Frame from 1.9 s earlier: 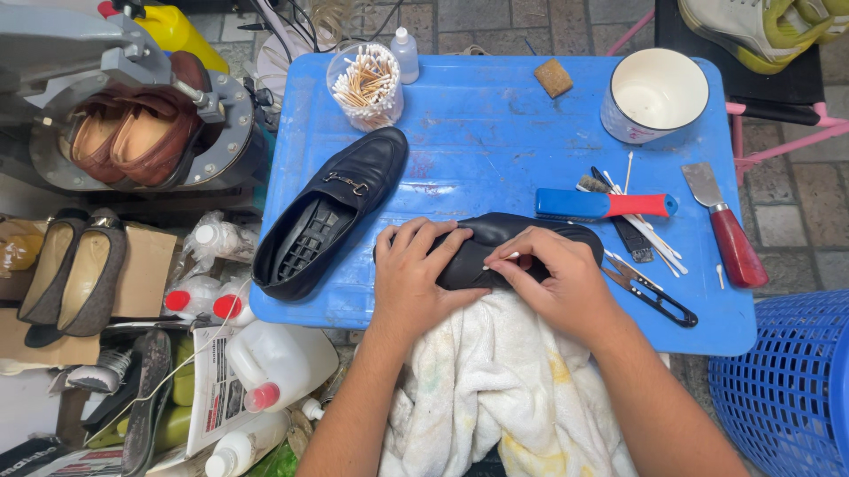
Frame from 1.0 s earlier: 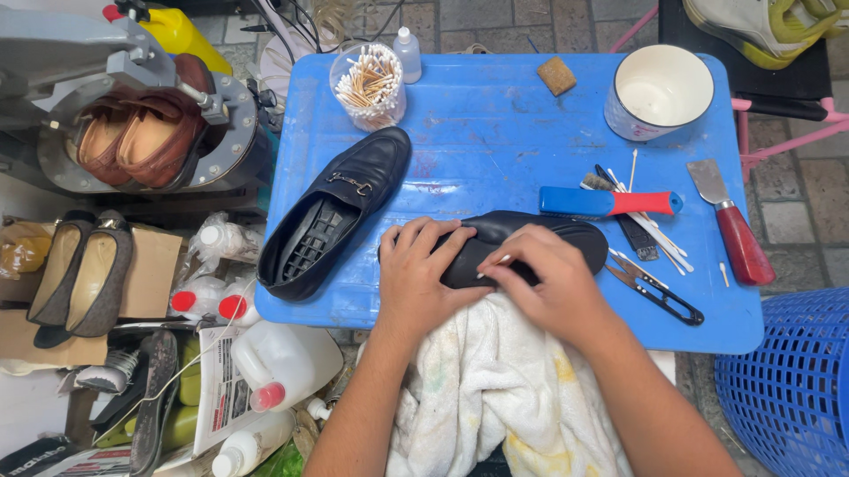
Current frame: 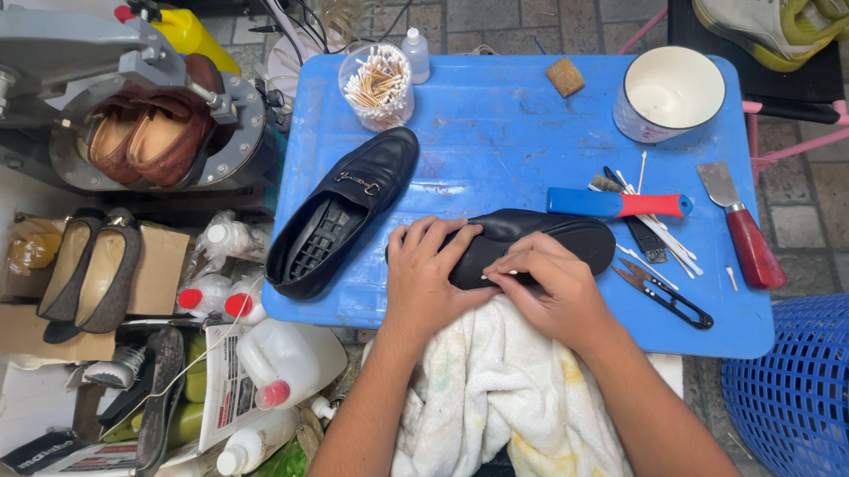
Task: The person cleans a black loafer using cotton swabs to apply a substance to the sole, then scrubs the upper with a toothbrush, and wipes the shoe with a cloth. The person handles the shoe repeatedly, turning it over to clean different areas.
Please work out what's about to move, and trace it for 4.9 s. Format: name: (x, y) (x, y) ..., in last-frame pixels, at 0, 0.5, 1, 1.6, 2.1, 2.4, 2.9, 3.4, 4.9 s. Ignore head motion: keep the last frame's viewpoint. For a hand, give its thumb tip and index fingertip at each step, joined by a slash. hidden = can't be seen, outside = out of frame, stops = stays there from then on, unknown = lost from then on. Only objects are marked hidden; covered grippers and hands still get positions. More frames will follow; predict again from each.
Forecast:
cotton swab: (500, 273) (485, 289) (496, 271) (639, 221) (719, 193) (721, 209) stops
left hand: (492, 290)/(475, 230) (492, 287)/(475, 225) (494, 292)/(472, 222) (509, 302)/(479, 219) (492, 234)/(484, 228) (496, 294)/(494, 238) (494, 248)/(490, 234) (457, 231)/(457, 228) (431, 260)/(384, 208)
right hand: (492, 280)/(495, 271) (484, 290)/(485, 283) (490, 279)/(490, 269) (633, 225)/(683, 201) (699, 217)/(734, 179) (583, 277)/(604, 216) (548, 293)/(565, 223) (549, 286)/(572, 230) (560, 279)/(593, 272)

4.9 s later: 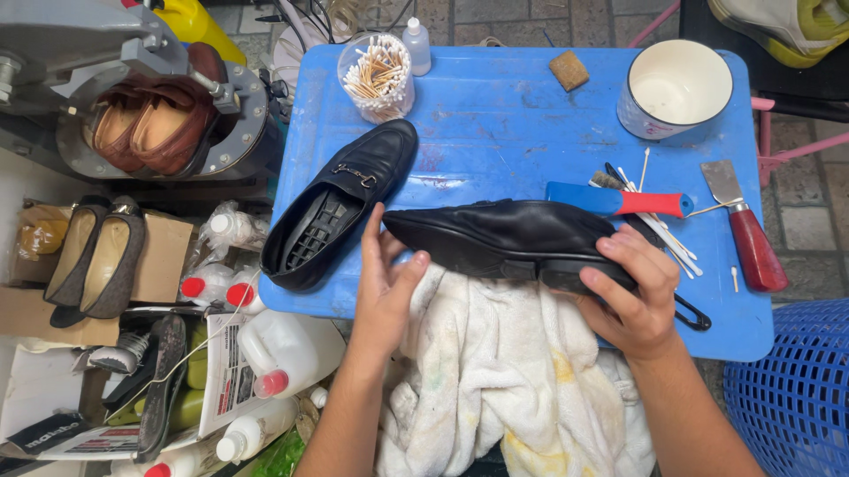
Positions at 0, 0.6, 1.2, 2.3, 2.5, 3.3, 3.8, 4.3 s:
black leather loafer: (507, 241) (507, 255) (466, 303) (506, 225) (497, 228) (478, 224) (470, 218) (460, 234)
left hand: (426, 254)/(380, 201) (423, 253)/(371, 236) (417, 143)/(452, 150) (485, 291)/(459, 256) (495, 226)/(505, 214) (477, 237)/(489, 214) (486, 219)/(493, 218) (484, 251)/(489, 254)
right hand: (556, 276)/(587, 270) (561, 283)/(597, 265) (540, 319)/(558, 238) (528, 251)/(578, 194) (515, 264)/(603, 167) (563, 232)/(578, 175) (706, 260)/(716, 245) (678, 292)/(680, 273)

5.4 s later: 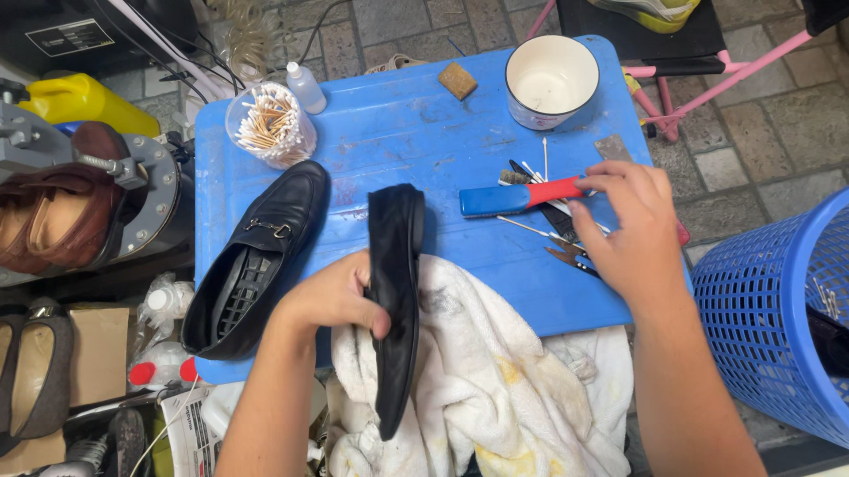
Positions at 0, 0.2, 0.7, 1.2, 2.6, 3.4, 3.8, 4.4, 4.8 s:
black leather loafer: (395, 298) (394, 284) (375, 275) (377, 241) (413, 259) (420, 269) stops
white toothbrush: (561, 204) (561, 204) (587, 202) (638, 186) (600, 72) (464, 279) (488, 266) (488, 258) (524, 234)
left hand: (383, 339)/(397, 312) (388, 315)/(389, 296) (395, 319)/(323, 257) (348, 271)/(333, 221) (375, 323)/(397, 256) (392, 335)/(398, 263) (392, 336)/(382, 254) stops
right hand: (575, 208)/(586, 191) (586, 219)/(611, 212) (612, 222)/(618, 202) (665, 199)/(680, 187) (615, 88)/(619, 77) (491, 303)/(482, 280) (507, 293)/(504, 276) (506, 276)/(505, 259) (534, 261)/(535, 244)

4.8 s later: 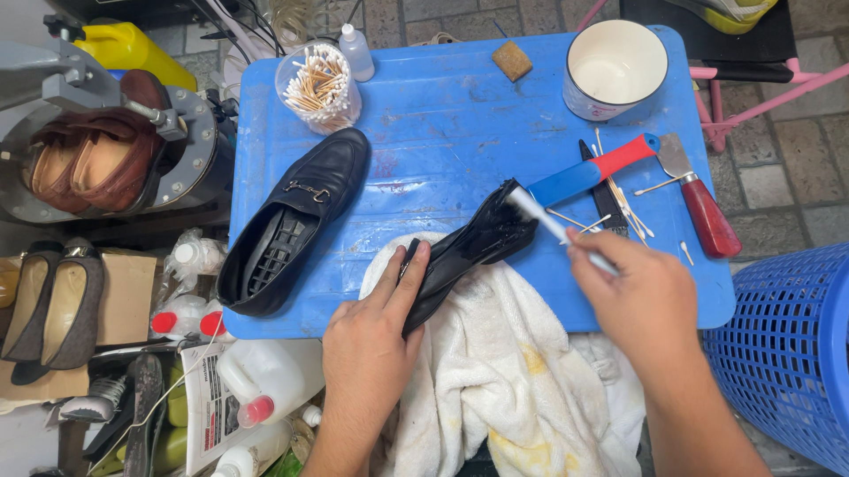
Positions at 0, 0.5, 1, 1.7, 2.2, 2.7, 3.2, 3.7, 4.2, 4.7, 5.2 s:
black leather loafer: (455, 258) (456, 257) (442, 247) (446, 246) (442, 240) (443, 238) (451, 242) (453, 243) (452, 240) (452, 242) (451, 224)
white toothbrush: (561, 232) (548, 250) (502, 253) (468, 286) (512, 238) (532, 221) (547, 204) (551, 204) (557, 217) (560, 226) (544, 204)
left hand: (420, 324)/(422, 243) (420, 325)/(422, 242) (420, 316)/(382, 236) (419, 301)/(382, 241) (419, 304)/(374, 237) (419, 304)/(372, 237) (428, 319)/(381, 234) (422, 320)/(387, 235) (422, 313)/(387, 235) (422, 316)/(387, 234) (424, 289)/(401, 209)
right hand: (569, 260)/(571, 243) (560, 270)/(561, 250) (511, 279)/(511, 269) (486, 304)/(484, 289) (519, 268)/(518, 254) (537, 247)/(540, 238) (550, 224)/(552, 211) (557, 224)/(560, 205) (589, 229)/(567, 226) (593, 242)/(575, 234) (553, 229)/(557, 211)

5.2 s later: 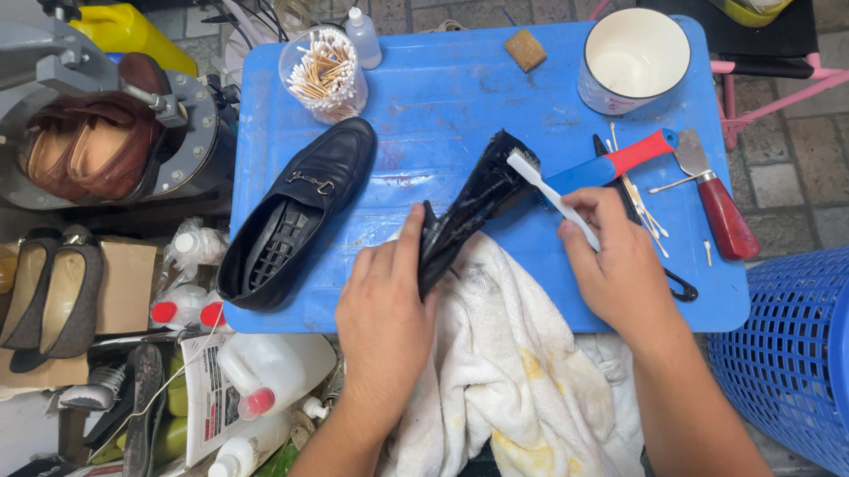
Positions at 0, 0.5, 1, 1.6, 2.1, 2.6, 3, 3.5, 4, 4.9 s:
black leather loafer: (462, 221) (470, 238) (452, 199) (449, 192) (452, 186) (452, 176) (443, 180) (445, 181) (434, 180) (436, 181)
white toothbrush: (557, 201) (569, 201) (537, 187) (519, 186) (652, 82) (669, 41) (508, 197) (494, 199) (469, 247) (469, 255)
left hand: (433, 286)/(412, 205) (446, 308)/(432, 225) (429, 271)/(408, 192) (441, 228)/(408, 174) (429, 229)/(410, 206) (427, 224)/(405, 198) (430, 220)/(408, 197) (422, 249)/(384, 204) (408, 260)/(383, 228) (412, 262)/(388, 235)
right hand: (566, 228)/(570, 208) (577, 217)/(585, 214) (549, 207)/(556, 200) (528, 205)/(519, 178) (658, 90)/(664, 70) (680, 54)/(677, 31) (514, 212)/(508, 187) (502, 214)/(501, 191) (476, 266)/(469, 246) (473, 272)/(469, 253)

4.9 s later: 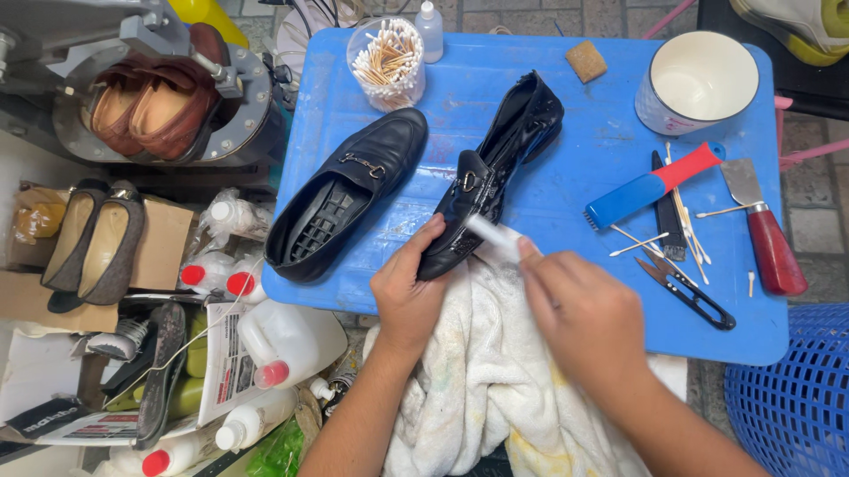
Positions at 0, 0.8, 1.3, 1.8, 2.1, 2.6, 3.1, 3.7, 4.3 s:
white toothbrush: (521, 253) (507, 272) (499, 278) (494, 280) (501, 268) (480, 291) (482, 282) (542, 210) (548, 219)
left hand: (456, 254)/(438, 223) (455, 257)/(399, 228) (461, 260)/(404, 221) (453, 258)/(416, 219) (458, 258)/(413, 220) (461, 262)/(403, 230) (461, 262)/(382, 215) (445, 259)/(419, 227) (437, 256)/(413, 222)
right hand: (524, 271)/(522, 252) (514, 290)/(507, 266) (505, 294)/(505, 283) (492, 291)/(493, 281) (507, 284)/(504, 262) (487, 309)/(488, 299) (488, 301)/(485, 285) (542, 222)/(547, 201) (550, 232)/(549, 221)

